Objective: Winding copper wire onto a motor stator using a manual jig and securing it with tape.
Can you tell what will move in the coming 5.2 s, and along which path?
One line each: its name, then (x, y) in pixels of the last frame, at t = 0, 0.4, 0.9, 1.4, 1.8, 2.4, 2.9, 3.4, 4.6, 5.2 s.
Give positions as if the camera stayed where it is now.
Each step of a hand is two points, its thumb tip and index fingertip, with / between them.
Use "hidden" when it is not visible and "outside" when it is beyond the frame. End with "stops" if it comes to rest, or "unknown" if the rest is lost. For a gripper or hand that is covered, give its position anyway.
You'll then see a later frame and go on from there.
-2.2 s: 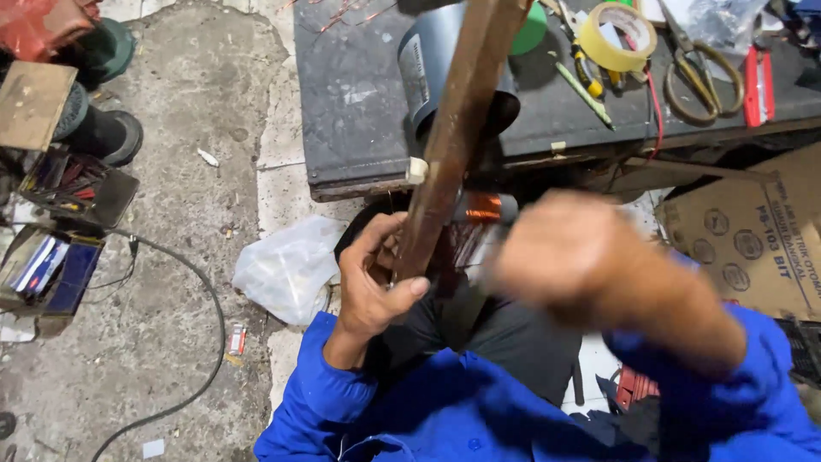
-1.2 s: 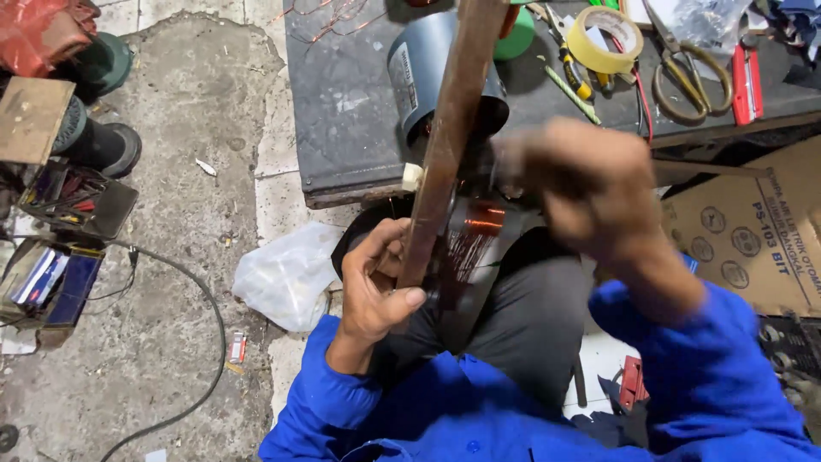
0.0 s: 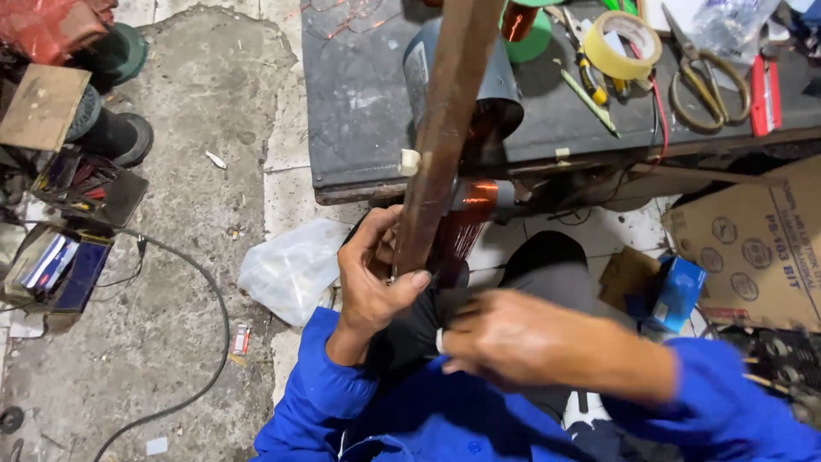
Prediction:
wooden winding jig: (444, 135) (420, 127) (435, 126) (440, 128) (445, 125) (457, 132) (466, 133) (472, 141) (418, 128) (442, 131)
copper wire coil: (467, 223) (458, 212) (458, 219) (467, 214) (467, 216) (470, 231) (482, 235) (486, 243) (451, 214) (459, 225)
small white wire guide sleeve: (440, 340) (435, 331) (432, 336) (456, 324) (436, 335) hidden hidden (530, 126) (425, 343) (482, 228)
left hand: (428, 272)/(411, 210) (417, 269)/(398, 201) (419, 265)/(404, 204) (426, 263)/(414, 203) (429, 265)/(411, 204) (424, 281)/(413, 216) (431, 283)/(423, 216) (435, 287)/(428, 222) (411, 269)/(391, 204) (416, 279)/(405, 213)
right hand: (445, 366)/(461, 362) (481, 258)/(467, 258) (438, 363)/(458, 351) (475, 329)/(479, 344) (441, 360)/(461, 352) (541, 207)/(523, 211) (544, 138)/(531, 151) (542, 117)/(532, 111) (437, 371)/(455, 366) (500, 230)/(488, 222)

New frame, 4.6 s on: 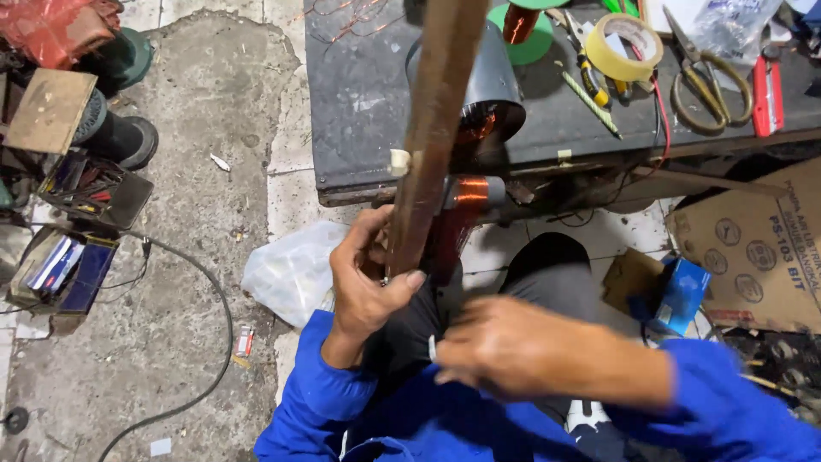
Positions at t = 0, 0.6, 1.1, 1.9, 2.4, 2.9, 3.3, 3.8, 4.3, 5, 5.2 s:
wooden winding jig: (430, 135) (453, 138) (459, 142) (448, 137) (456, 137) (462, 143) (448, 139) (457, 142) (469, 149) (421, 134) (449, 140)
copper wire coil: (460, 219) (469, 231) (479, 242) (467, 229) (470, 231) (477, 236) (467, 229) (472, 236) (483, 246) (460, 214) (465, 235)
small white wire guide sleeve: (432, 348) (492, 234) (478, 278) (457, 346) (469, 327) (463, 322) (458, 318) (478, 261) hidden hidden hidden
left hand: (421, 273)/(401, 209) (425, 283)/(414, 218) (434, 290)/(427, 223) (425, 277)/(410, 213) (428, 280)/(413, 216) (431, 286)/(421, 222) (427, 275)/(413, 216) (425, 288)/(414, 221) (435, 299)/(420, 229) (417, 273)/(401, 206) (423, 284)/(416, 221)
right hand: (444, 377)/(463, 372) (510, 236)/(498, 228) (535, 161)/(532, 166) (484, 365)/(471, 374) (486, 335)/(489, 335) (548, 233)/(512, 232) (477, 321)/(480, 334) (519, 237)/(491, 263) (475, 266)/(468, 244) (436, 349)/(455, 356) (514, 216)/(493, 221)

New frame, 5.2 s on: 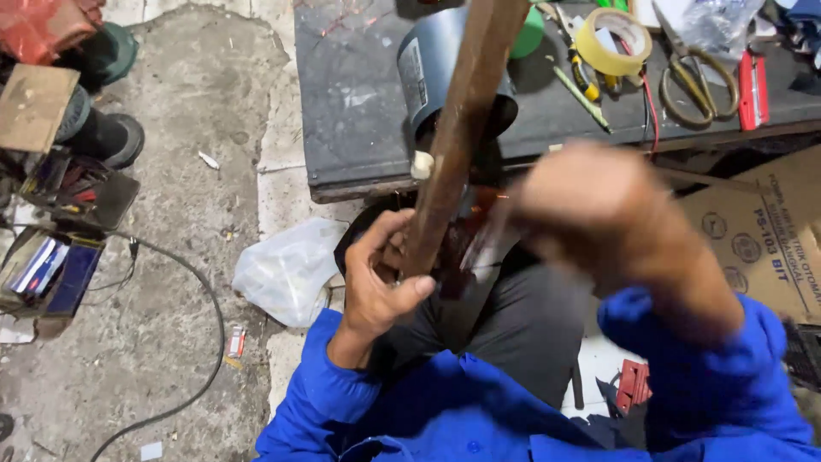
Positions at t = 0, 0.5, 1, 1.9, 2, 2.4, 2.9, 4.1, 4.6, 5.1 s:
wooden winding jig: (459, 135) (467, 140) (475, 147) (470, 146) (477, 151) (469, 148) (469, 154) (420, 146) (440, 151) (443, 148)
copper wire coil: (475, 231) (481, 237) (489, 241) (479, 239) (490, 251) (481, 246) (481, 252) (448, 218) (462, 234) (460, 231)
small white wire guide sleeve: hidden hidden (526, 137) hidden hidden hidden hidden (429, 345) (452, 341) (473, 343)
left hand: (431, 279)/(423, 216) (438, 286)/(431, 221) (442, 292)/(428, 222) (434, 288)/(422, 223) (437, 299)/(430, 229) (435, 293)/(421, 223) (431, 295)/(426, 230) (414, 273)/(386, 210) (423, 282)/(404, 219) (422, 278)/(399, 216)
right hand: (525, 212)/(503, 217) (543, 213)/(517, 223) (533, 134)/(523, 148) (519, 231)/(518, 239) (519, 159)/(510, 149) (554, 188)/(535, 202) (556, 176)/(547, 184) (439, 381)/(456, 369) (477, 366)/(470, 371) (485, 370)/(517, 358)

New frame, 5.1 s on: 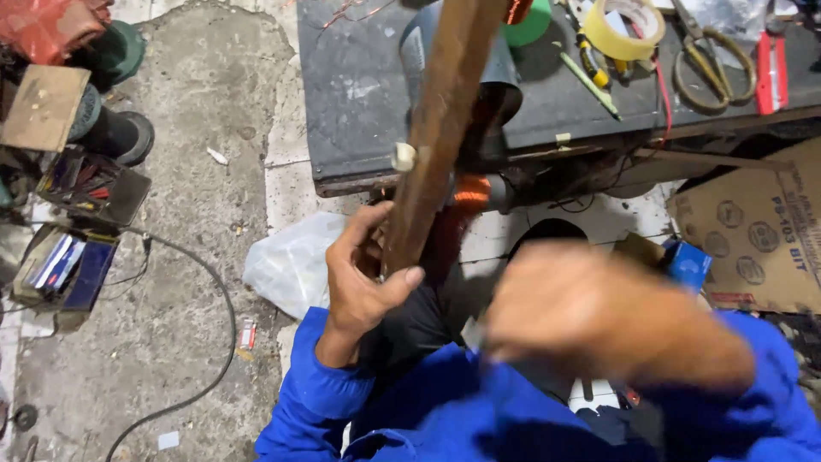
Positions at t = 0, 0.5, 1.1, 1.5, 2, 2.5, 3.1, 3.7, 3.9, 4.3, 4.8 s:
wooden winding jig: (437, 135) (454, 140) (444, 134) (459, 137) (456, 138) (459, 143) (418, 140) (409, 164) (452, 185) (559, 216) (600, 215)
copper wire coil: (457, 219) (473, 233) (477, 223) (481, 231) (478, 235) (480, 244) (458, 217) (460, 232) (494, 253) (566, 276) (613, 271)
small white wire guide sleeve: (472, 334) (494, 263) (519, 180) (536, 126) (528, 131) (510, 165) hidden hidden hidden hidden hidden
left hand: (420, 268)/(396, 207) (427, 285)/(413, 217) (427, 280)/(417, 209) (433, 286)/(421, 218) (429, 286)/(420, 216) (426, 293)/(418, 221) (413, 275)/(399, 209) (425, 284)/(419, 224) (465, 293)/(447, 235) (529, 336)/(497, 256) (317, 182)/(326, 167)
right hand: (484, 361)/(518, 347) (527, 218)/(518, 225) (473, 215)/(478, 203) (549, 118)/(532, 123) (540, 120)/(526, 107) (524, 152)/(507, 145) (468, 275)/(456, 287) (479, 271)/(445, 265) (487, 327)/(478, 313) (525, 320)/(517, 323) (549, 328)/(549, 326)

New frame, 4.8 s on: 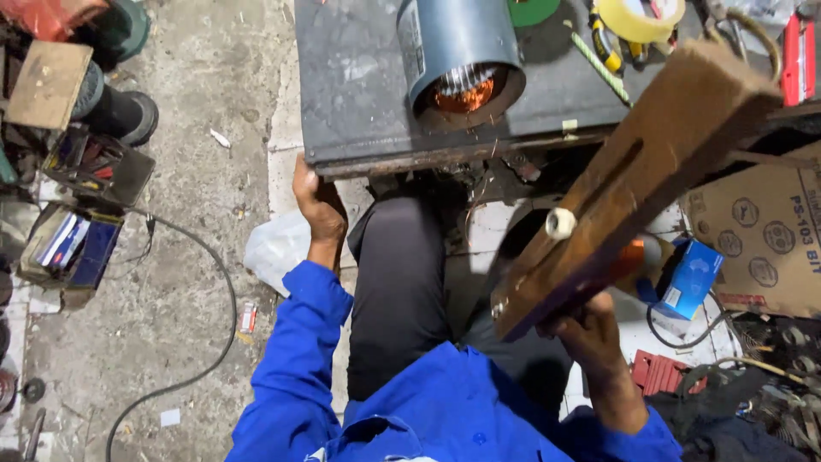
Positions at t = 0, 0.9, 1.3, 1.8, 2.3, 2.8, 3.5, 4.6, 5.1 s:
wooden winding jig: (609, 205) (614, 175) (629, 152) (611, 166) (502, 197) (489, 197) (491, 187) (359, 219) (359, 221)
copper wire coil: (620, 266) (633, 228) (648, 209) (626, 225) (537, 247) (529, 249) (532, 231) (403, 231) (402, 234)
left hand: (311, 163)/(322, 148) (303, 152)/(325, 137) (299, 194)/(316, 182) (296, 194)/(310, 184) (326, 184)/(338, 178) (346, 178)/(355, 175) (338, 144)/(341, 142) (361, 255)/(343, 229) (374, 256)/(359, 226)
right hand: (549, 323)/(549, 321) (561, 285)/(559, 279) (558, 263)/(563, 275) (567, 285)/(576, 271) (507, 299)/(520, 268) (528, 300)/(536, 274) (516, 281)/(529, 254) (440, 235)/(440, 209) (431, 259)/(456, 209)

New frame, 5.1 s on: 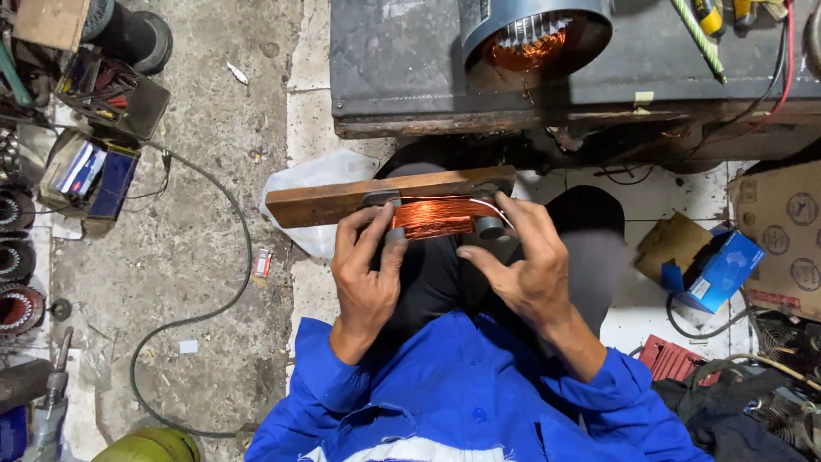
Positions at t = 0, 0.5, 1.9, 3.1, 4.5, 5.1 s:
copper wire coil: (435, 217) (441, 218) (454, 222) (453, 232) (447, 240) (451, 241)
left hand: (402, 240)/(388, 203) (403, 245)/(390, 206) (421, 248)/(400, 210) (425, 245)/(401, 228) (400, 225)/(399, 218) (401, 226)/(407, 215)
right hand: (464, 246)/(498, 194) (501, 231)/(502, 216) (486, 241)/(510, 210) (476, 238)/(507, 221) (472, 247)/(503, 232) (477, 247)/(502, 229)

